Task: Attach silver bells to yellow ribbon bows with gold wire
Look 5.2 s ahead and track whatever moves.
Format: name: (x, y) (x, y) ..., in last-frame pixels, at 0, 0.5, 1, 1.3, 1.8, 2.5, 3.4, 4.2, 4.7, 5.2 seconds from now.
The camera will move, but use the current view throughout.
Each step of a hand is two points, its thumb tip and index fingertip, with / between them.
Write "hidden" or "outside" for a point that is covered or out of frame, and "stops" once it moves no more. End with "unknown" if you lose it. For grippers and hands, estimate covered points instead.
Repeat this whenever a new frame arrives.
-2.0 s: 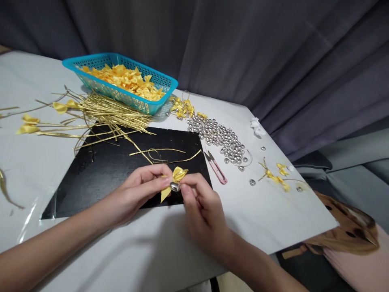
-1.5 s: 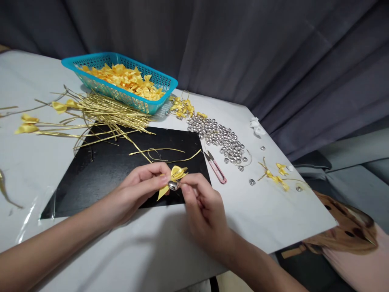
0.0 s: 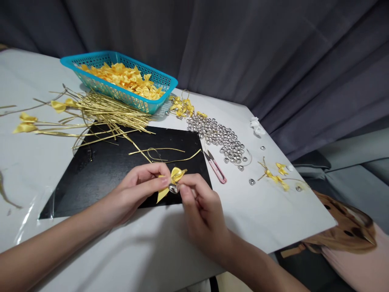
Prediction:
yellow ribbon bow with silver bell: (172, 182) (173, 181) (173, 184) (173, 185) (171, 184) (166, 167) (176, 187) stops
thin gold wire: (182, 174) (181, 173) (181, 173) (182, 177) (180, 175) (181, 174) (183, 182) stops
left hand: (175, 176)/(165, 189) (174, 178)/(166, 189) (176, 182)/(169, 194) (176, 183)/(168, 195) (172, 180)/(165, 196) (166, 164)/(161, 178) (179, 183)/(173, 196) (176, 182)/(172, 194) stops
right hand: (183, 187)/(173, 193) (181, 184)/(174, 191) (181, 186)/(175, 195) (180, 185)/(177, 192) (179, 186)/(172, 193) (197, 179)/(192, 186) (184, 178)/(184, 179) (184, 181)/(178, 183) stops

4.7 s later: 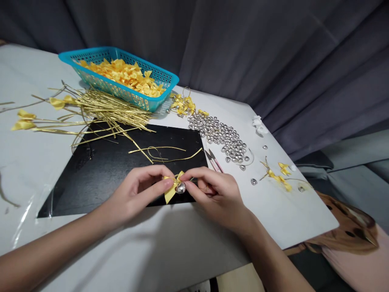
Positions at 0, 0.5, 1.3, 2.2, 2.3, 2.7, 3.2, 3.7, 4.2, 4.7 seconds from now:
yellow ribbon bow with silver bell: (176, 184) (176, 184) (175, 184) (170, 170) (169, 170) (171, 172) (169, 166) (171, 171) (174, 174) (169, 167)
thin gold wire: (184, 180) (184, 180) (192, 184) (183, 179) (179, 177) (180, 174) (174, 184) (184, 182) (184, 184) (172, 185)
left hand: (176, 179)/(173, 193) (175, 180)/(171, 194) (176, 181)/(171, 193) (173, 167)/(168, 174) (172, 167)/(168, 173) (173, 169)/(170, 177) (172, 164)/(168, 170) (172, 168)/(168, 176) (174, 172)/(170, 183) (171, 165)/(168, 174)
right hand: (185, 181)/(179, 182) (185, 181)/(180, 181) (195, 186)/(192, 179) (202, 166)/(201, 175) (194, 166)/(191, 173) (179, 181)/(177, 191) (186, 170)/(184, 178) (201, 164)/(200, 171) (190, 170)/(189, 178) (180, 192)/(175, 203)

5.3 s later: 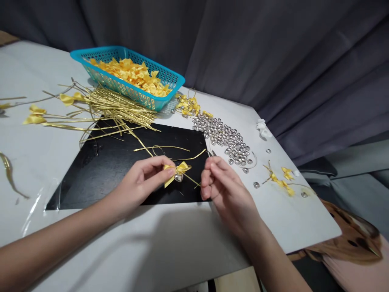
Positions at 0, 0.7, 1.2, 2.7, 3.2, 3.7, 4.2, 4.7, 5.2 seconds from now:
yellow ribbon bow with silver bell: (177, 172) (176, 172) (178, 176) (182, 178) (183, 179) (183, 178) (182, 179) (185, 183) (184, 179)
thin gold wire: (191, 180) (184, 183) (189, 175) (193, 173) (194, 174) (194, 173) (194, 176) (195, 179) (194, 175)
left hand: (179, 169)/(174, 177) (180, 171)/(177, 173) (181, 172)/(178, 182) (184, 176)/(182, 181) (185, 175)/(182, 181) (185, 176)/(183, 181) (185, 176)/(182, 183) (183, 180)/(180, 192) (186, 177)/(187, 181)
right hand: (211, 162)/(209, 168) (195, 179)/(190, 188) (184, 182)/(183, 190) (193, 190)/(185, 195) (190, 190)/(185, 198) (191, 189)/(186, 197) (191, 188)/(183, 194) (191, 189)/(185, 197) (192, 192)/(185, 195)

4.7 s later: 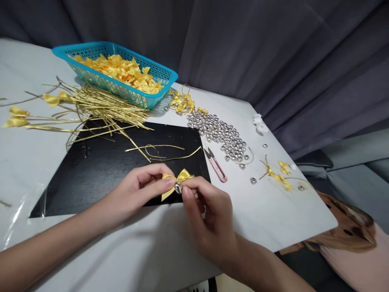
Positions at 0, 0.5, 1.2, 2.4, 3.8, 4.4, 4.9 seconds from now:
yellow ribbon bow with silver bell: (177, 182) (176, 178) (176, 180) (176, 189) (176, 190) (174, 179) (172, 176)
thin gold wire: (188, 178) (186, 174) (188, 177) (183, 187) (183, 185) (192, 183) (197, 173)
left hand: (175, 180)/(172, 192) (178, 176)/(179, 181) (177, 177)/(176, 182) (178, 183)/(168, 196) (179, 190)/(173, 194) (176, 174)/(170, 184) (174, 172)/(172, 177)
right hand: (183, 189)/(177, 197) (185, 191)/(177, 195) (184, 190)/(175, 195) (185, 180)/(188, 185) (183, 179)/(192, 185) (230, 171)/(216, 187) (217, 167)/(203, 161)

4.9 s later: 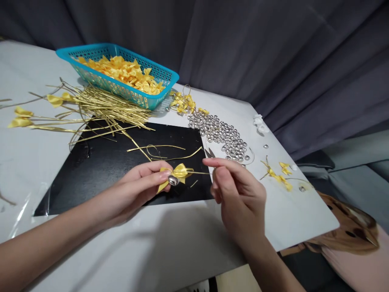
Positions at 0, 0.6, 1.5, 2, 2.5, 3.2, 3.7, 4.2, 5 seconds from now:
yellow ribbon bow with silver bell: (173, 176) (169, 167) (171, 168) (175, 178) (174, 179) (173, 180) (174, 183) stops
thin gold wire: (198, 173) (187, 179) (175, 184) (186, 176) stops
left hand: (176, 171)/(174, 177) (172, 164)/(167, 170) (173, 165)/(169, 173) (177, 172)/(173, 185) (176, 170)/(171, 184) (175, 173)/(167, 189) (175, 176)/(165, 191) (174, 175)/(165, 192) (175, 181)/(162, 194)
right hand: (218, 167)/(205, 161) (204, 177)/(198, 185) (181, 194)/(178, 203) (186, 191)/(182, 197) (186, 187)/(183, 195) (186, 190)/(184, 197) (186, 190)/(185, 198) (186, 191)/(184, 198) (187, 192)/(180, 193)

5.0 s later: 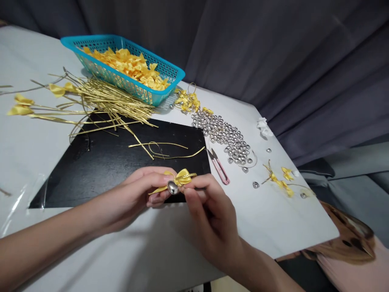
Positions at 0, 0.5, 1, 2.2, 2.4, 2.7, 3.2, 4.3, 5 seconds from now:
right hand: (190, 193)/(183, 194) (188, 192)/(178, 194) (188, 194)/(180, 193) (187, 195)/(177, 195) (187, 195)/(176, 197) (185, 195)/(173, 198) (186, 195)/(175, 197) (187, 194)/(177, 200) (186, 195)/(176, 197)

